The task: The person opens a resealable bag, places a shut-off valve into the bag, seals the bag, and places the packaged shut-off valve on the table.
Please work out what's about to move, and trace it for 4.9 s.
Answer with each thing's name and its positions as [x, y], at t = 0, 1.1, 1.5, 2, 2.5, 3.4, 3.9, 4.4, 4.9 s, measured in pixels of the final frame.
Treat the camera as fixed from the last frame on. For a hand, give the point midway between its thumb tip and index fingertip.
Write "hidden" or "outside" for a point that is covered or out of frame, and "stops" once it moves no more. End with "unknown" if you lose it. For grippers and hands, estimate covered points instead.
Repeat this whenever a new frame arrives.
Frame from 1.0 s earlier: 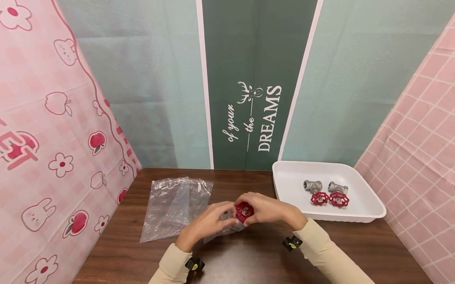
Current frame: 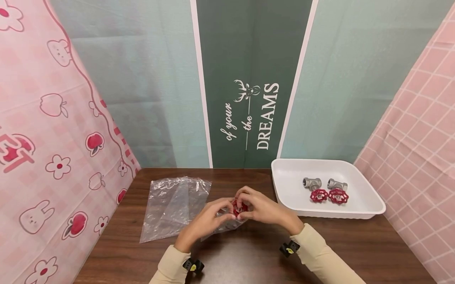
metal shut-off valve with red handwheel: [237, 211] [231, 211] [230, 212] [231, 214] [230, 216] [230, 220] [232, 221] [235, 218] [236, 216]
clear resealable plastic bag: [222, 222] [221, 221] [220, 222] [219, 224] [221, 227] [225, 225] [229, 219] [234, 212] [235, 210]
left hand: [239, 219] [229, 197] [235, 200] [233, 203] [229, 206] [224, 203] [223, 201] [224, 199] [226, 196]
right hand: [242, 216] [241, 219] [240, 219] [240, 221] [241, 220] [245, 209] [249, 202] [254, 197] [257, 198]

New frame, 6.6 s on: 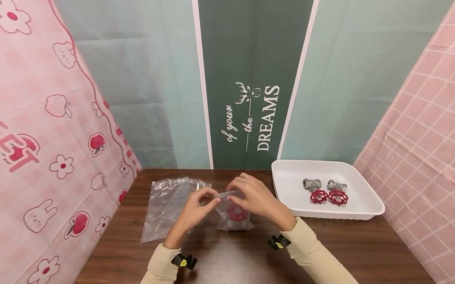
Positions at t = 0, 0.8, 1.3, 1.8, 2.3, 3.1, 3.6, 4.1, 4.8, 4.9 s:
metal shut-off valve with red handwheel: [237, 215] [237, 217] [237, 217] [237, 217] [237, 217] [236, 217] [236, 218] [232, 218] [227, 217] [227, 217]
left hand: [224, 200] [224, 199] [225, 201] [228, 199] [232, 199] [235, 203] [235, 205] [236, 204] [230, 202] [230, 203]
right hand: [231, 198] [228, 199] [229, 200] [235, 199] [235, 199] [239, 203] [236, 204] [239, 204] [243, 202] [243, 202]

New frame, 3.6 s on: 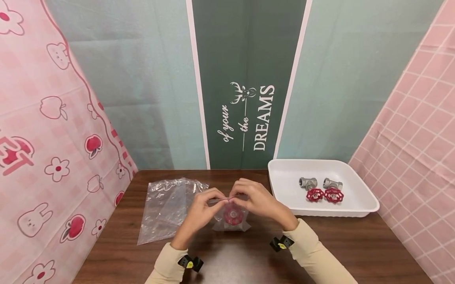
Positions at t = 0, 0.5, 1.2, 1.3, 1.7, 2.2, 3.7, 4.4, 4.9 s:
metal shut-off valve with red handwheel: [233, 217] [230, 217] [224, 216] [224, 216] [224, 216] [225, 216] [224, 215] [225, 213] [228, 211]
clear resealable plastic bag: [231, 213] [228, 213] [223, 212] [223, 212] [223, 212] [224, 212] [223, 211] [224, 208] [227, 204]
left hand: [232, 203] [233, 202] [227, 201] [227, 201] [226, 201] [226, 200] [225, 212] [223, 213] [227, 210]
right hand: [233, 203] [236, 203] [240, 201] [240, 201] [240, 200] [244, 199] [235, 211] [231, 213] [235, 210]

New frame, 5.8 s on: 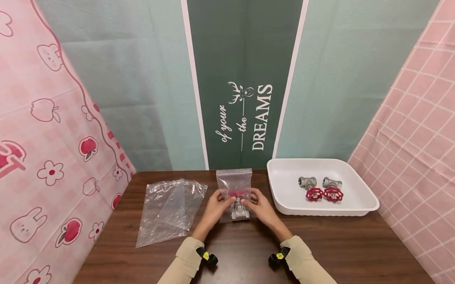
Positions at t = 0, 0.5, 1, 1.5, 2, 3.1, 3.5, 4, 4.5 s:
metal shut-off valve with red handwheel: [239, 204] [244, 199] [247, 195] stops
clear resealable plastic bag: [235, 196] [241, 191] [243, 188] [245, 187] stops
left hand: [237, 197] [243, 191] [246, 186] [247, 185] [246, 187] [242, 188] [238, 191] [226, 192] [208, 194]
right hand: [247, 197] [255, 191] [258, 188] [260, 187] [261, 188] [263, 193] [260, 194] [250, 196] [233, 202]

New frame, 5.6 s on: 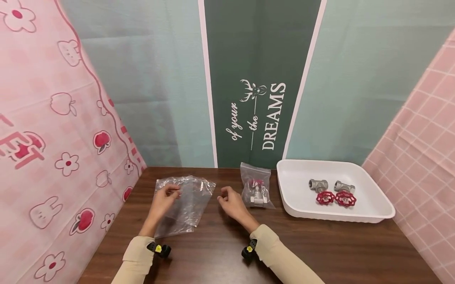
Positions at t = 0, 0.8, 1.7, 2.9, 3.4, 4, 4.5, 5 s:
clear resealable plastic bag: [186, 204] [186, 204] [190, 205] [193, 209] [196, 209] [203, 205] [207, 203] [216, 200]
left hand: [181, 192] [179, 193] [179, 196] [184, 198] [187, 199] [194, 194] [199, 192] [207, 191]
right hand: [224, 196] [220, 194] [215, 195] [219, 193] [219, 192] [223, 191] [229, 190] [237, 188]

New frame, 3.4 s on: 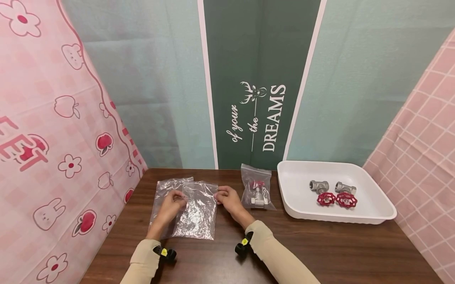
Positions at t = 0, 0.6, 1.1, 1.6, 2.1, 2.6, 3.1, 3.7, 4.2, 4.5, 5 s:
clear resealable plastic bag: [197, 210] [204, 206] [208, 204] [217, 202] [222, 199] [231, 199] [243, 194] [243, 201] [245, 199] [246, 199] [249, 202]
left hand: [188, 200] [195, 195] [200, 193] [208, 192] [213, 191] [221, 189] [225, 186] [247, 189] [246, 189] [246, 192] [252, 200]
right hand: [220, 193] [224, 193] [230, 191] [238, 189] [244, 190] [251, 194] [260, 191] [255, 200] [251, 208] [252, 206] [253, 197]

